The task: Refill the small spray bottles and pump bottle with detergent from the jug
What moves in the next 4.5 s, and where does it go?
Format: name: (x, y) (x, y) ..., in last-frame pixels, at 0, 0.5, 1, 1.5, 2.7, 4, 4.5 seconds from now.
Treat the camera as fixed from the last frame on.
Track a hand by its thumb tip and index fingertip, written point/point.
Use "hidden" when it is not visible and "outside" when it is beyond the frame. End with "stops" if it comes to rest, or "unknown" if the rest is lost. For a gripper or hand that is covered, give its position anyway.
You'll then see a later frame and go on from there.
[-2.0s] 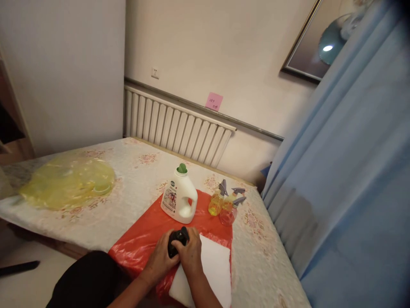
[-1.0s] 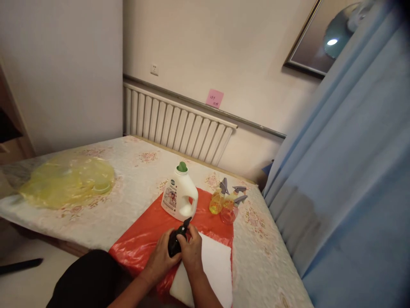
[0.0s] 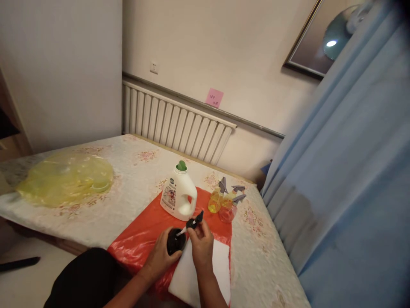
dark pump bottle: (175, 242) (175, 242) (175, 242) (175, 242) (173, 240) (182, 223) (181, 226)
black pump head with white tube: (192, 223) (200, 225) (221, 224) (213, 217) stops
left hand: (177, 249)/(175, 228) (177, 249)/(174, 228) (177, 248)/(172, 228) (177, 248)/(172, 228) (176, 241)/(171, 223) (183, 226)/(181, 210) (181, 232)/(179, 213)
right hand: (189, 228)/(190, 220) (198, 228)/(201, 221) (223, 222)/(224, 223) unknown

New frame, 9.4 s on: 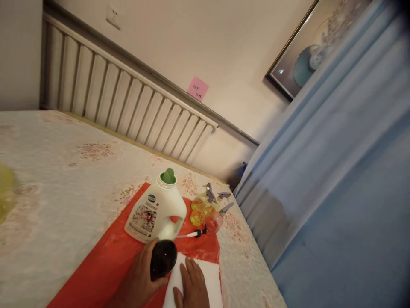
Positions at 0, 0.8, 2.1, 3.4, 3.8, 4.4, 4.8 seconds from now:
white detergent jug with green spout: (157, 210) (157, 210) (157, 210) (157, 210) (156, 211) (158, 200) (188, 198)
right hand: (177, 286)/(181, 264) (177, 287)/(181, 265) (177, 286)/(181, 265) (190, 248)/(190, 241) (172, 217)/(172, 212) (178, 204)/(177, 197) (208, 198)/(209, 193)

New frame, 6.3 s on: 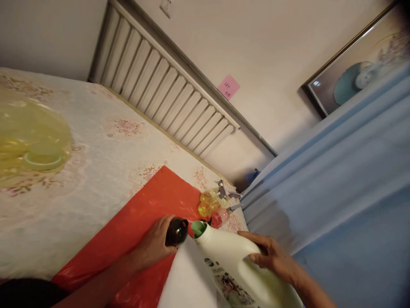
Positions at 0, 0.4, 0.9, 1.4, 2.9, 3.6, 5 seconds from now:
white detergent jug with green spout: (242, 272) (240, 268) (240, 265) (241, 263) (243, 259) stops
right hand: (248, 256)/(235, 234) (244, 252)/(232, 234) (242, 248)/(229, 230) (242, 246)/(229, 229) (243, 242)/(227, 223) stops

